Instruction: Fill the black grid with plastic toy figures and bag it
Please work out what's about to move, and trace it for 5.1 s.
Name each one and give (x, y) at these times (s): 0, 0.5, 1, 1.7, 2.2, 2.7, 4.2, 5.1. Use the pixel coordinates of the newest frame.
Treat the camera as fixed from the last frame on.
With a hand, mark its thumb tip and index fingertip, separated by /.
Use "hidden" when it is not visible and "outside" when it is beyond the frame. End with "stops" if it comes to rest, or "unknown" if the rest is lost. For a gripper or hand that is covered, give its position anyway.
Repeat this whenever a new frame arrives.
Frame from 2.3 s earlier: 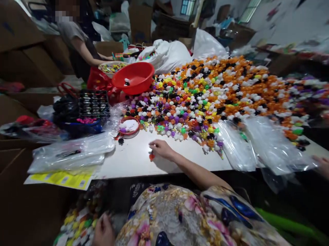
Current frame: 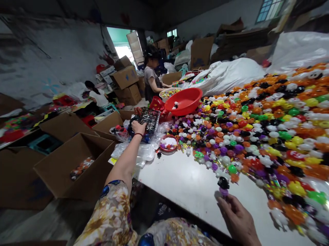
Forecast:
black plastic grid: (148, 120) (172, 159) (198, 190) (200, 186) (200, 185) (200, 184) (203, 191) (201, 190)
black-headed purple toy figure: (224, 185) (232, 187) (227, 184) (192, 171) (187, 183) (179, 189) (175, 179) (178, 179)
left hand: (145, 124)/(139, 121) (166, 159)/(163, 166) (196, 211)/(194, 212) (182, 195)/(184, 180) (180, 191)/(184, 178) (179, 191)/(182, 180) (182, 183)/(181, 175) (181, 182)/(182, 180)
right hand: (219, 198)/(219, 197) (224, 195)/(220, 196) (218, 192)/(217, 191) (184, 179)/(186, 179) (181, 189)/(181, 188) (180, 195)/(177, 189) (243, 179)/(238, 177) (206, 174)/(205, 175)

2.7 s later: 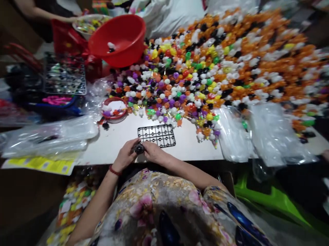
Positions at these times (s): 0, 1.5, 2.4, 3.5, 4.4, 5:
black-headed purple toy figure: (139, 148) (133, 142) (136, 141) (136, 141) (136, 141) (138, 145)
orange toy figure: hidden hidden hidden (142, 128) (139, 131) (138, 135)
left hand: (139, 150)/(140, 140) (141, 143)/(139, 136) (140, 142)/(140, 140) (139, 142)/(138, 143) (142, 142)/(139, 146) (137, 145)/(137, 143)
right hand: (141, 152)/(137, 149) (186, 121)/(183, 120) (161, 126)/(160, 127) (141, 136)/(140, 135) (164, 126)/(162, 124) (190, 116)/(189, 118)

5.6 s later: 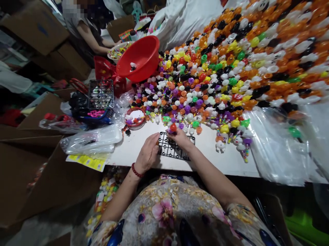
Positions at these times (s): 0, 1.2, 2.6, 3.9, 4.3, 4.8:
red toy figure: (173, 128) hidden (161, 133) (157, 132) stops
left hand: (157, 147)/(162, 135) (163, 139)/(166, 130) (158, 134)/(162, 126) (153, 129)/(156, 127) (161, 135)/(160, 133) (162, 131)/(159, 131)
right hand: (165, 134)/(167, 132) (163, 139)/(159, 135) (162, 131)/(161, 129) (159, 131)/(158, 128) (161, 132)/(158, 131) (214, 140)/(214, 139)

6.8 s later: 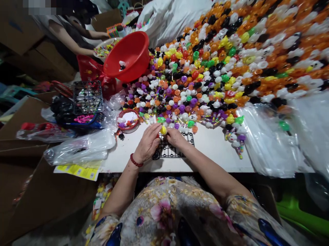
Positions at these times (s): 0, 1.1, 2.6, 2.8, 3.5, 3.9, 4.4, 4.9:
green toy figure: (239, 121) (224, 119) (163, 139) (167, 143) (165, 144) (159, 143) (160, 140) (161, 138)
yellow toy figure: (230, 120) (230, 120) (230, 120) (230, 120) (180, 146) (163, 147) (162, 145) (167, 142)
left hand: (158, 140)/(163, 126) (151, 145)/(156, 132) (156, 143)/(159, 128) (152, 146)/(154, 130) (153, 150)/(157, 133) stops
right hand: (164, 135)/(160, 134) (222, 129)/(221, 131) (165, 140)/(163, 140) (186, 139)/(183, 134) (170, 146)/(171, 144) (166, 147)/(164, 146) (166, 146)/(163, 145) (163, 146)/(164, 147)

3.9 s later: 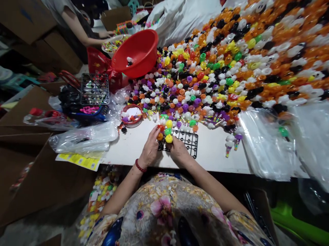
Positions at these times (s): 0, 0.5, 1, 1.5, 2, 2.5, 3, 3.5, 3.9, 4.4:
green toy figure: (168, 132) (169, 129) (170, 127) (165, 126) (178, 131) (173, 131) (170, 132) (171, 132) (171, 132) (173, 133)
yellow toy figure: (169, 139) (168, 137) (173, 135) (167, 136) (187, 136) (176, 139) (170, 141) (171, 140) (172, 139) (183, 141)
white toy figure: (229, 143) (229, 143) (229, 143) (229, 143) (229, 143) (219, 140) (174, 148) (170, 148) (170, 148) (166, 148)
left hand: (156, 143)/(161, 128) (158, 144)/(161, 128) (158, 144)/(161, 127) (158, 144)/(160, 127) (156, 145)/(153, 127) unknown
right hand: (168, 144)/(166, 143) (168, 143)/(165, 141) (165, 142)/(165, 144) (167, 143)/(165, 142) (173, 144)/(171, 140) (219, 147)/(219, 150) (167, 150)/(168, 150) (169, 151)/(167, 151) (169, 151)/(168, 153) (177, 148)/(175, 146)

